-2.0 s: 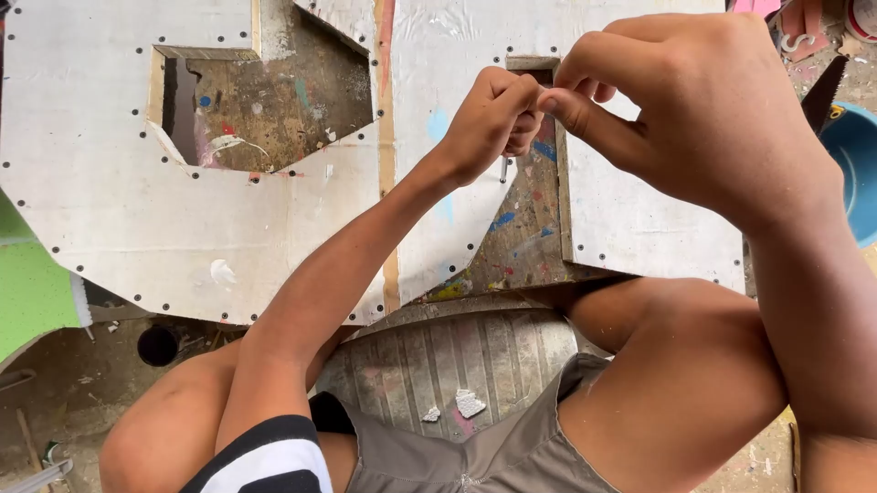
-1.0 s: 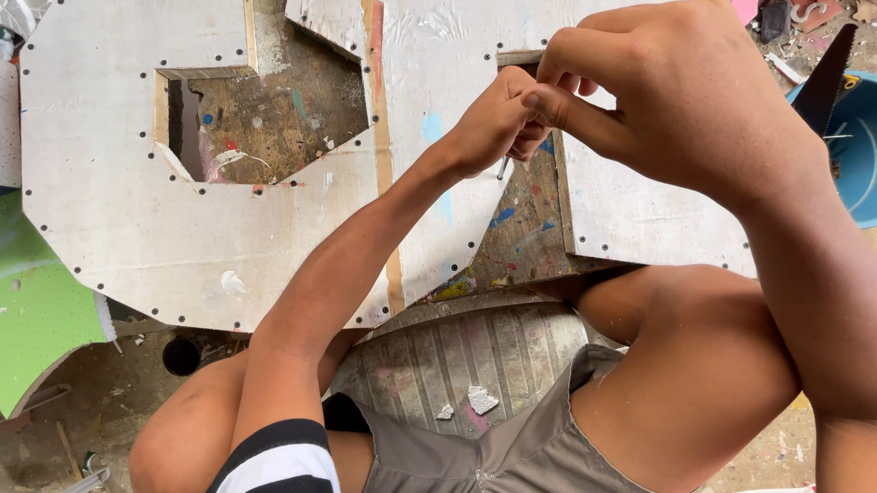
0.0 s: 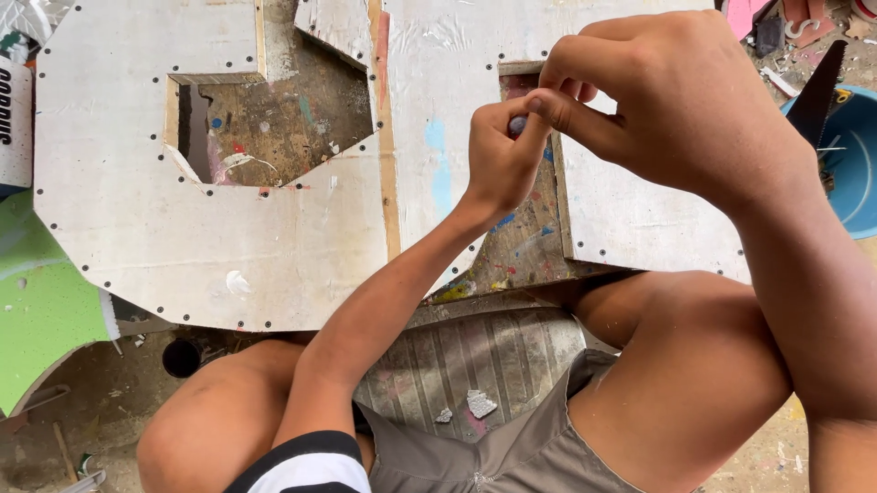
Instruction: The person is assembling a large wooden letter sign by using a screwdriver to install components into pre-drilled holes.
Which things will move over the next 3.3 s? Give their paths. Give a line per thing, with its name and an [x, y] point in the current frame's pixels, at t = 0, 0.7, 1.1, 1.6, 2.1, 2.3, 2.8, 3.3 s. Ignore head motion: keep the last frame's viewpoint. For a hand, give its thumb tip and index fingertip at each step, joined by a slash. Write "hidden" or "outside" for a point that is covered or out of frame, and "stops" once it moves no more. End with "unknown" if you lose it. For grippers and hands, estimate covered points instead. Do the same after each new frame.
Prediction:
red-handled screwdriver: [517, 126] [511, 153] [508, 166] hidden hidden hidden hidden [440, 69]
left hand: [549, 98]/[517, 149] [558, 93]/[514, 134] [563, 105]/[509, 133] [523, 91]/[537, 150] [549, 89]/[524, 150] [550, 92]/[519, 145] [555, 96]/[522, 141] outside
right hand: [539, 94]/[565, 95] [552, 86]/[586, 93] [554, 86]/[585, 97] [528, 87]/[577, 99] [561, 80]/[589, 86] [571, 78]/[593, 83] [555, 74]/[577, 76] [449, 171]/[453, 51]

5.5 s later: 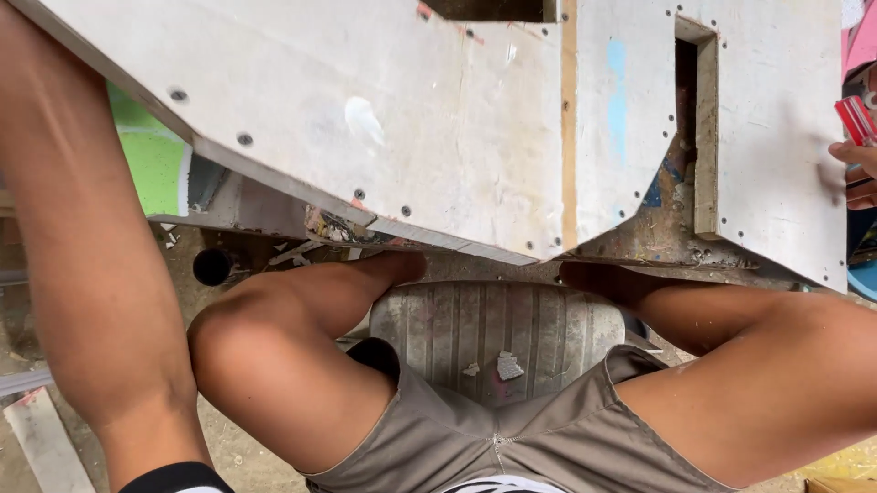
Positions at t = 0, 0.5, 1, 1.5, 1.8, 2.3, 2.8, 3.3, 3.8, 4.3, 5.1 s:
red-handled screwdriver: hidden hidden outside [747, 42] [592, 116] [521, 126] [431, 36] [443, 56] [434, 60] [393, 62] [373, 56]
large white wooden letter sign: hidden hidden [560, 93] [573, 105] [574, 133] [552, 88] [536, 79] [529, 87] stops

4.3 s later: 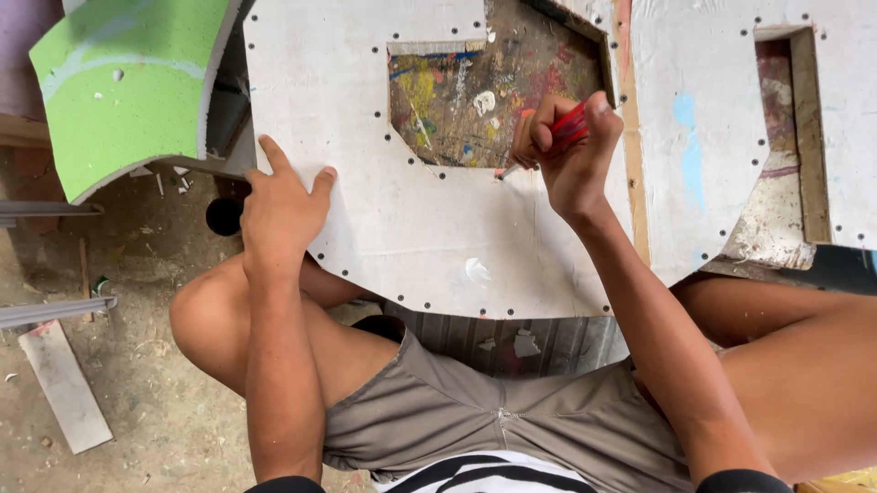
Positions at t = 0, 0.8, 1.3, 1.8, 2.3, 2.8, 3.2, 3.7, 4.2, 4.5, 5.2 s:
red-handled screwdriver: [554, 140] [537, 142] [549, 137] [554, 131] [569, 122] [554, 121] [542, 120] [542, 131] [538, 134] [536, 142] [524, 149]
left hand: [327, 171]/[261, 143] [330, 158]/[263, 136] [353, 159]/[308, 119] [520, 175]/[527, 177] [509, 172]/[536, 156] [509, 176]/[529, 161] [504, 171]/[527, 156] [507, 171]/[526, 157] [505, 172]/[521, 163] [510, 161]/[531, 160] [522, 156]/[494, 165]
right hand: [607, 101]/[549, 151] [565, 85]/[571, 153] [542, 107]/[560, 156] [617, 86]/[550, 142] [635, 53]/[576, 144] [649, 98]/[566, 172] [505, 96]/[520, 116] [518, 118]/[569, 149] [508, 123]/[559, 146] [507, 141]/[557, 132] [539, 127]/[527, 135]

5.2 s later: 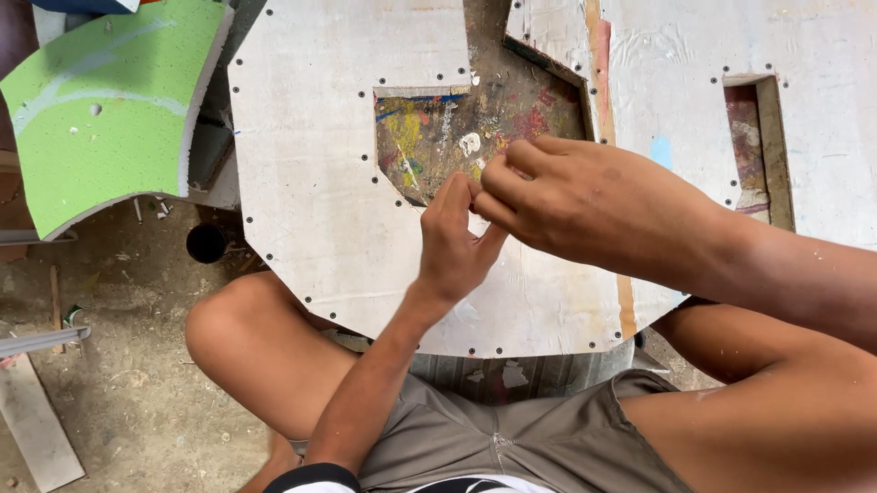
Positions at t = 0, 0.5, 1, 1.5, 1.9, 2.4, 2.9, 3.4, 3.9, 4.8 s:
red-handled screwdriver: [509, 201] [500, 208] [509, 171] [533, 194] [505, 173] [531, 179] [530, 197] [532, 199] [530, 194] [518, 216]
left hand: [507, 203]/[479, 212] [504, 207]/[514, 194] [516, 186]/[499, 181] [526, 216]/[537, 201] [527, 213]/[515, 182] [530, 208]/[537, 181] [535, 216]/[529, 196] [524, 215]/[526, 198] [521, 214]/[539, 180] [501, 203]/[502, 211]
right hand: [523, 183]/[512, 190] [517, 205]/[518, 199] [494, 180]/[556, 189] [548, 204]/[564, 203] [528, 235]/[502, 203] [564, 211]/[549, 210] [538, 208]/[586, 195] [559, 214]/[529, 202] [551, 217]/[548, 217] [539, 227]/[540, 238]

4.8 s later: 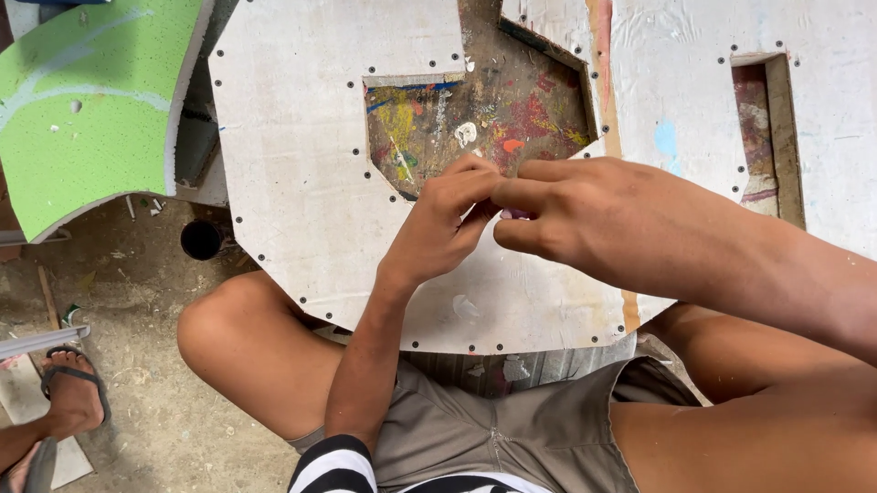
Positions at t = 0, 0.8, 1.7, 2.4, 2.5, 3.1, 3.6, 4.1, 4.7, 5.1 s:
red-handled screwdriver: [515, 212] [516, 188] [533, 210] [527, 193] [527, 199] [514, 209] [516, 209] [518, 196] [525, 183] [513, 199]
left hand: [498, 198]/[499, 207] [504, 192]/[522, 178] [512, 210]/[545, 193] [519, 209]/[535, 187] [516, 211]/[534, 198] [538, 223]/[519, 194] [515, 214]/[519, 191] [517, 211]/[525, 186] [521, 216]/[522, 174] [527, 213]/[506, 197]
right hand: [537, 224]/[539, 236] [562, 199]/[540, 205] [585, 201]/[585, 205] [564, 211]/[548, 216] [559, 214]/[540, 224] [530, 228]/[542, 207] [538, 231]/[517, 190] [561, 204]/[534, 214] [561, 207]/[529, 204] [529, 210]/[566, 194]

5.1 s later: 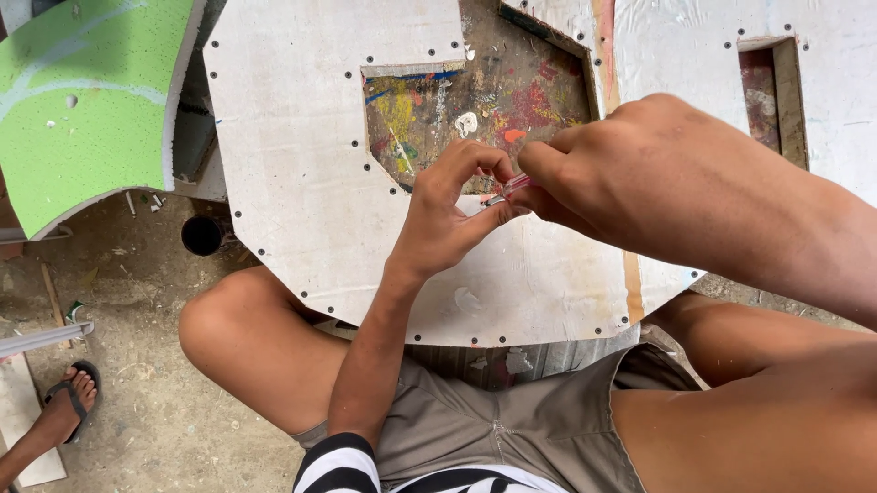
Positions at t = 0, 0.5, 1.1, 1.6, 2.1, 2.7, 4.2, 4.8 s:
red-handled screwdriver: [515, 185] [517, 186] [534, 160] [521, 184] [535, 172] [567, 153] [560, 163] [561, 165]
left hand: [529, 200]/[508, 183] [530, 203]/[507, 185] [519, 200]/[524, 176] [534, 208]/[519, 173] [523, 196]/[524, 166] [515, 198]/[531, 175] [498, 209]/[486, 202] [499, 210]/[492, 202]
right hand: [531, 196]/[569, 179] [556, 201]/[527, 167] [571, 179]/[500, 179] [558, 189]/[530, 172] [551, 199]/[558, 167] [586, 157]/[628, 148] [575, 169]/[603, 165] [582, 181]/[594, 169]

